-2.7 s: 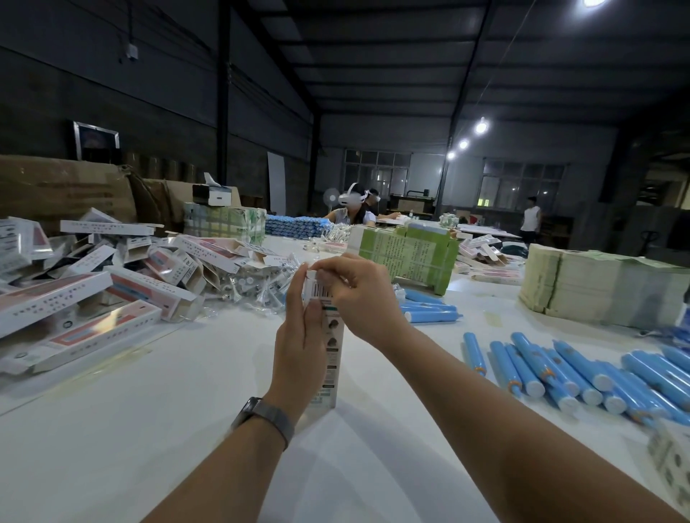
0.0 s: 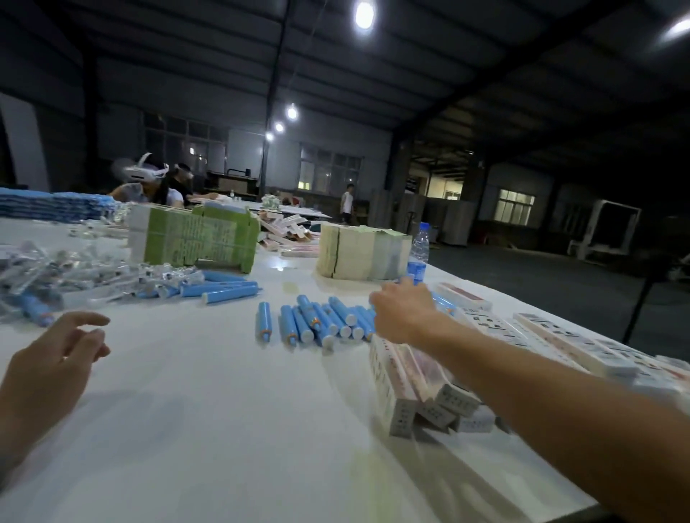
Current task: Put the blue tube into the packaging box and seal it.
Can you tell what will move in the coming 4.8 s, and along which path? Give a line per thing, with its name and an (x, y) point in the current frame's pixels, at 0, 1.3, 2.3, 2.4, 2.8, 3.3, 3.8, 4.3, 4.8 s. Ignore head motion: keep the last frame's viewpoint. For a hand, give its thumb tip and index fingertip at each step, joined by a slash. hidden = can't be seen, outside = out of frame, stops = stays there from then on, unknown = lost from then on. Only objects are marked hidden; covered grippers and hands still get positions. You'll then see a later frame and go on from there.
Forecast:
white and pink packaging box: hidden outside (12, 337) (14, 334) (60, 322) (20, 327) (28, 324) (44, 325) (48, 323)
blue tube: (288, 324) (288, 324) (288, 324) (288, 324) (288, 324) (288, 324) (288, 324) (283, 324) (185, 282)
left hand: (90, 339)/(102, 331) outside outside outside (59, 361)/(47, 307) (43, 305)/(15, 294) (54, 324)/(44, 309) (74, 326)/(70, 312) (81, 321)/(70, 308)
right hand: (383, 313)/(377, 307) (28, 380)/(23, 352) (32, 360)/(38, 319) (31, 354)/(38, 319) (52, 348)/(71, 341) (86, 320)/(84, 323) (65, 337)/(54, 337) (270, 338)/(268, 324) (196, 246)/(206, 235)

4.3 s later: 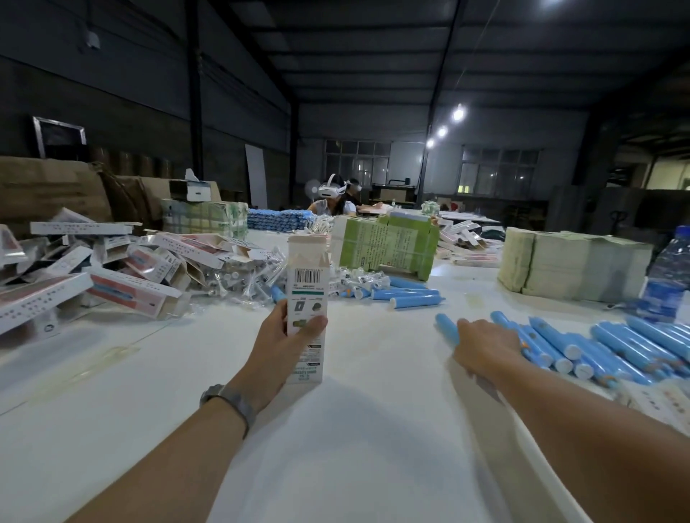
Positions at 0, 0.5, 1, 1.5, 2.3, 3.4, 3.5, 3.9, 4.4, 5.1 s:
white and pink packaging box: (306, 315) (308, 313) (310, 316) (312, 318) (290, 309) (253, 286) (256, 287) (312, 309) (336, 313) (347, 314)
blue tube: (482, 343) (393, 289) (331, 211) (312, 239) hidden hidden hidden hidden hidden hidden
brush head in clear wrapper: hidden hidden hidden hidden hidden hidden hidden (363, 251) (372, 239) (368, 262)
left hand: (323, 319)/(317, 306) (325, 315)/(317, 303) (325, 315)/(319, 304) (328, 318)/(321, 304) (306, 306)/(296, 301) (263, 294)/(247, 298) (264, 295)/(247, 300) (328, 314)/(316, 307) (347, 321)/(338, 319) (356, 326)/(340, 322)
right hand: (471, 356)/(467, 341) (410, 255)/(418, 244) (360, 160)/(376, 144) (320, 202)/(330, 189) (303, 272)/(303, 258) unknown

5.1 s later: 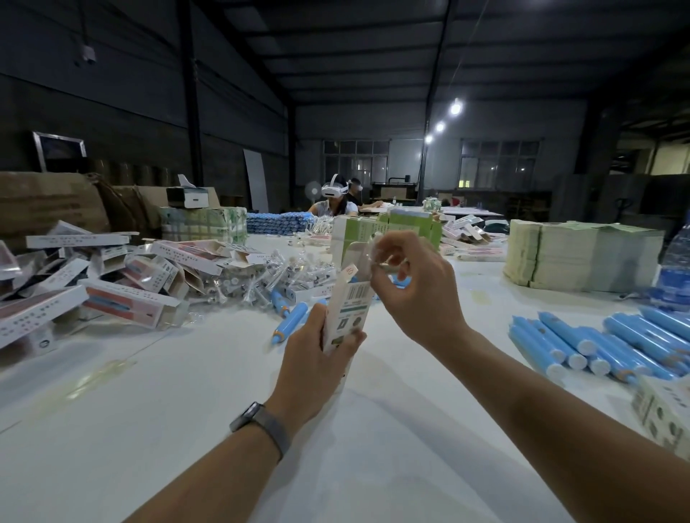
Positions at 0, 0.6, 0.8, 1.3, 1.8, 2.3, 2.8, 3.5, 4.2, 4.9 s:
white and pink packaging box: (347, 318) (332, 321) (323, 322) (324, 326) (323, 327) (323, 328) (324, 330) (324, 333) (322, 335) (316, 335)
left hand: (358, 330)/(341, 327) (345, 320)/(340, 308) (305, 283)/(318, 277) (309, 286)/(318, 266) (310, 288)/(320, 269) (309, 287)/(317, 268) (312, 286)/(319, 259) (309, 287)/(319, 270) (305, 280)/(320, 276) (295, 275)/(308, 271)
right hand: (371, 266)/(377, 249) (341, 278)/(341, 251) (330, 278)/(329, 247) (331, 281)/(336, 254) (333, 283)/(327, 271) (329, 281)/(323, 278) (332, 283)/(328, 283) (334, 284)/(326, 275) (330, 277)/(325, 278) (311, 276)/(307, 272)

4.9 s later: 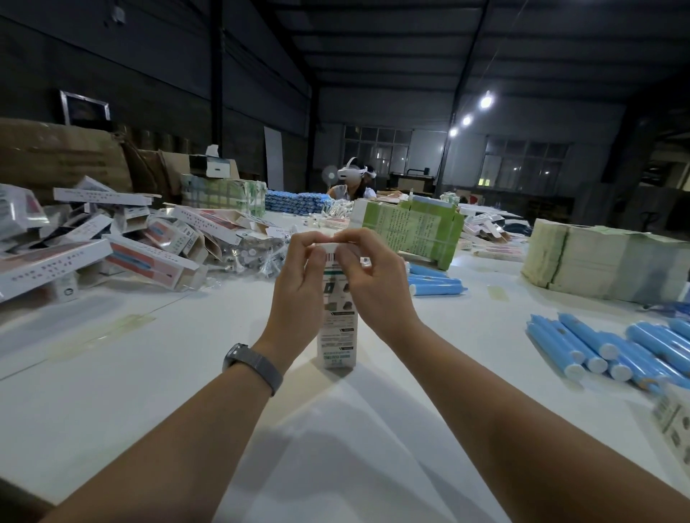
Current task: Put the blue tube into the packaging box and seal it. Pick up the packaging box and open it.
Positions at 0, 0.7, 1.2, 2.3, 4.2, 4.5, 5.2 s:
white and pink packaging box: (337, 306) (343, 303) (341, 303) (344, 305) outside hidden hidden
right hand: (338, 246)/(333, 242) (338, 231)/(330, 234) (338, 234)/(330, 239) (359, 237)/(346, 233) outside (601, 338)/(600, 330) (287, 335)/(292, 309)

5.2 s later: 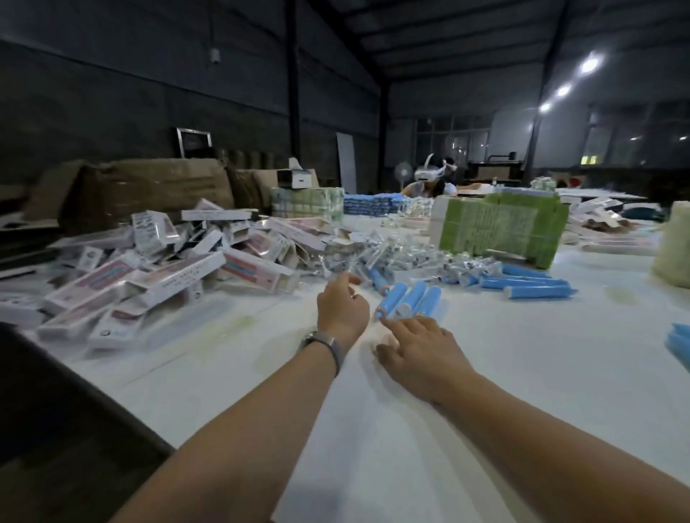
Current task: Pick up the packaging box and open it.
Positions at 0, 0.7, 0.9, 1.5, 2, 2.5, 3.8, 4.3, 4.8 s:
white and pink packaging box: (257, 270) (263, 266) (332, 277) (377, 286) (373, 288) (373, 290) (385, 292) (334, 265) (331, 261)
blue tube: (427, 303) (427, 303) (427, 303) (427, 303) (441, 302) (429, 247) (392, 215) hidden hidden
left hand: (349, 302)/(359, 286) (288, 278)/(294, 267) (351, 229)/(339, 234) (383, 287)/(377, 278) (377, 282)/(376, 275) (382, 283)/(381, 271) (392, 291)/(390, 284) (346, 272)/(333, 273) (351, 272)/(337, 270)
right hand: (379, 340)/(381, 314) (386, 340)/(388, 325) (388, 339)/(392, 316) (404, 334)/(406, 299) (429, 323)/(429, 325) (436, 266)/(454, 257) (394, 182)/(405, 173) (396, 247)/(389, 240) (359, 293)/(356, 286)

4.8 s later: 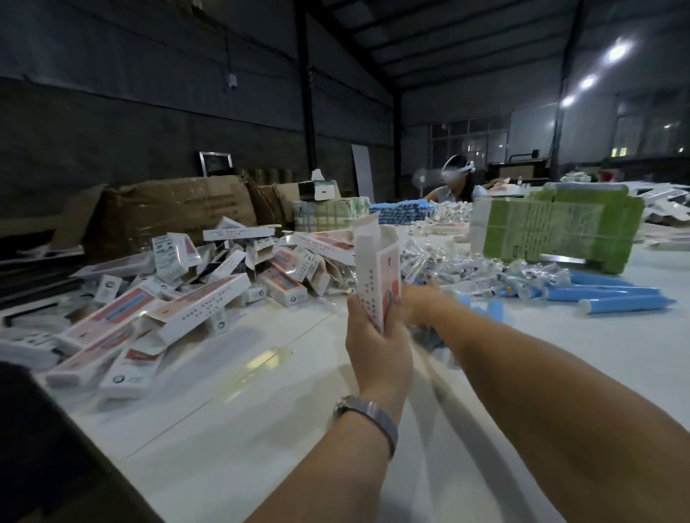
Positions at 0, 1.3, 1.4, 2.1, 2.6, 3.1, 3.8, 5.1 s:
white and pink packaging box: (378, 283) (458, 310) (460, 311) (467, 323) (475, 330) (474, 332) (471, 336) (471, 343)
left hand: (395, 291)/(378, 290) (470, 318)/(460, 301) (471, 319)/(462, 301) (481, 327)/(472, 310) (457, 290)/(446, 245) (452, 289)/(470, 257) (451, 290)/(463, 252) (444, 285)/(452, 252)
right hand: (396, 312)/(392, 303) (492, 215)/(522, 179) (495, 215)/(524, 183) (480, 257)/(494, 214) (467, 278)/(495, 224) (467, 276)/(488, 256) (463, 278)/(487, 263) (465, 281)/(466, 284)

